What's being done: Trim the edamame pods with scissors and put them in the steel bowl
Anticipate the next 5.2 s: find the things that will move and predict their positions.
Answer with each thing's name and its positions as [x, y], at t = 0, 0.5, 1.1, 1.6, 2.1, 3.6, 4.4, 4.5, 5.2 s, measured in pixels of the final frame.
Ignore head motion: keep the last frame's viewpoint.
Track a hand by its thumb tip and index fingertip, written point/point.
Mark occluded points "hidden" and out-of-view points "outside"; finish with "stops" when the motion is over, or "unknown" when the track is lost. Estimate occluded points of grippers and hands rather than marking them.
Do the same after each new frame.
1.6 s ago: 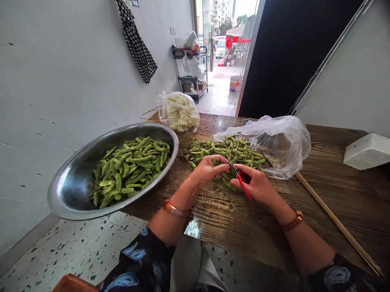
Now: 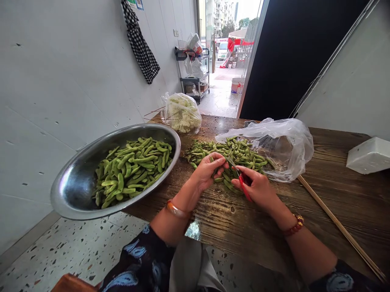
red-handled scissors: [240, 178] [241, 177] [241, 176] [248, 170] stops
handful of edamame pods: [219, 166] [225, 169] [227, 168] [206, 158] [143, 150] hidden hidden hidden hidden
handful of edamame pods: hidden hidden hidden hidden hidden hidden hidden [198, 173] [237, 164]
left hand: [228, 159]/[222, 161] [236, 165]/[234, 168] [234, 165]/[233, 166] [223, 155]/[213, 164] [149, 150]/[149, 143] [212, 170]/[215, 168] [200, 180]/[199, 178] [199, 180]/[200, 179] [246, 163]/[242, 164]
right hand: [233, 179]/[234, 168] [235, 179]/[235, 167] [235, 177]/[236, 166] [242, 173]/[243, 162] [242, 172]/[244, 162] [245, 168]/[246, 159] [243, 169]/[243, 160] stops

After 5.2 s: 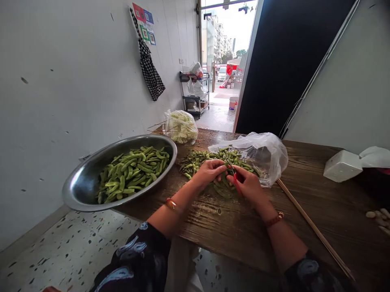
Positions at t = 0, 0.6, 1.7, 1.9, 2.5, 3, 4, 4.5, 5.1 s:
handful of edamame pods: [223, 170] [224, 171] [219, 163] [218, 161] [223, 166] [221, 164] [218, 160] [222, 161] [222, 165]
left hand: [229, 168]/[228, 170] [229, 172]/[231, 176] [221, 162]/[220, 162] [216, 159]/[215, 158] [224, 165]/[222, 167] [222, 163]/[219, 165] [218, 162]/[218, 165] [222, 164]/[221, 167] [225, 167]/[226, 166]

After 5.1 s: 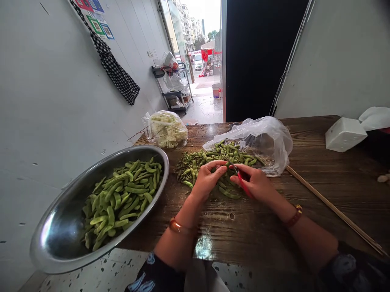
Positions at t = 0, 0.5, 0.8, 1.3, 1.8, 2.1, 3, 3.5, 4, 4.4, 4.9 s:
handful of edamame pods: [224, 165] [225, 170] [224, 170] [214, 163] [223, 166] [220, 166] [214, 167] [220, 167] [222, 171] stops
left hand: [228, 168]/[228, 165] [232, 171]/[232, 174] [231, 170]/[230, 175] [217, 161]/[214, 163] [224, 165]/[221, 168] [223, 164]/[218, 167] [220, 167]/[215, 169] [225, 166]/[224, 167] [230, 170]/[228, 171] stops

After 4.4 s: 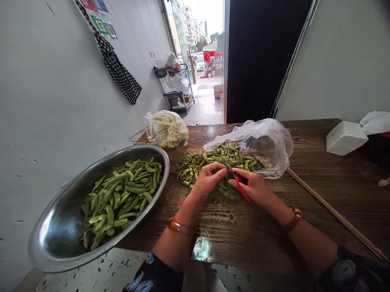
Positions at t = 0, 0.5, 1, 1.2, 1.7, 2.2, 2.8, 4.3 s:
handful of edamame pods: [222, 170] [222, 171] [223, 172] [222, 169] [218, 166] [219, 167] [204, 171] [217, 169]
left hand: [229, 171]/[228, 172] [228, 170]/[227, 173] [230, 171]/[226, 178] [226, 167]/[221, 171] [219, 164]/[215, 165] [223, 166]/[218, 167] [207, 159]/[204, 163] [225, 170]/[221, 169]

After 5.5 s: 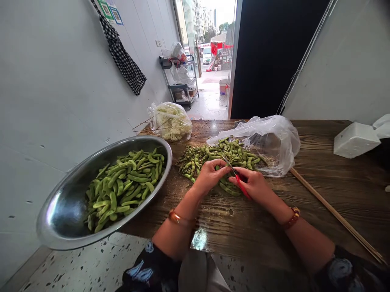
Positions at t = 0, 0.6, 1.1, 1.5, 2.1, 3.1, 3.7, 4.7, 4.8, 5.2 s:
handful of edamame pods: [224, 168] [221, 161] [225, 163] [209, 164] [206, 160] [216, 162] [223, 167] [216, 162] [217, 162] [223, 164]
left hand: [232, 167]/[230, 170] [224, 160]/[221, 161] [227, 162]/[224, 164] [212, 152]/[210, 159] [213, 162]/[209, 164] [223, 162]/[218, 161] [231, 169]/[228, 170] [222, 160]/[216, 160] [223, 160]/[217, 160] [228, 163]/[222, 164]

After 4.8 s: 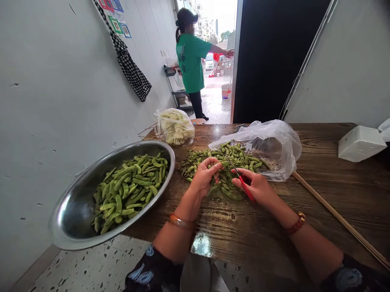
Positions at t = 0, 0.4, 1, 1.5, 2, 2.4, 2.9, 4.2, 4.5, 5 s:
red-handled scissors: [241, 181] [242, 179] [244, 175] [250, 178] [249, 176] [247, 175] [247, 174] [246, 176] stops
handful of edamame pods: [219, 166] [224, 168] [222, 167] [180, 159] hidden hidden hidden hidden hidden hidden
left hand: [224, 164]/[218, 165] [230, 168]/[224, 168] [225, 164]/[222, 167] [190, 156]/[185, 159] [193, 186]/[193, 185] [218, 186]/[220, 176] [193, 176]/[195, 174] unknown
right hand: [232, 181]/[232, 173] [232, 180]/[233, 173] [235, 175]/[234, 172] [242, 175]/[237, 169] [242, 175]/[237, 169] [239, 174]/[236, 169] [239, 174]/[236, 169] [238, 176]/[236, 171] [238, 178]/[235, 172] [237, 179]/[235, 173]

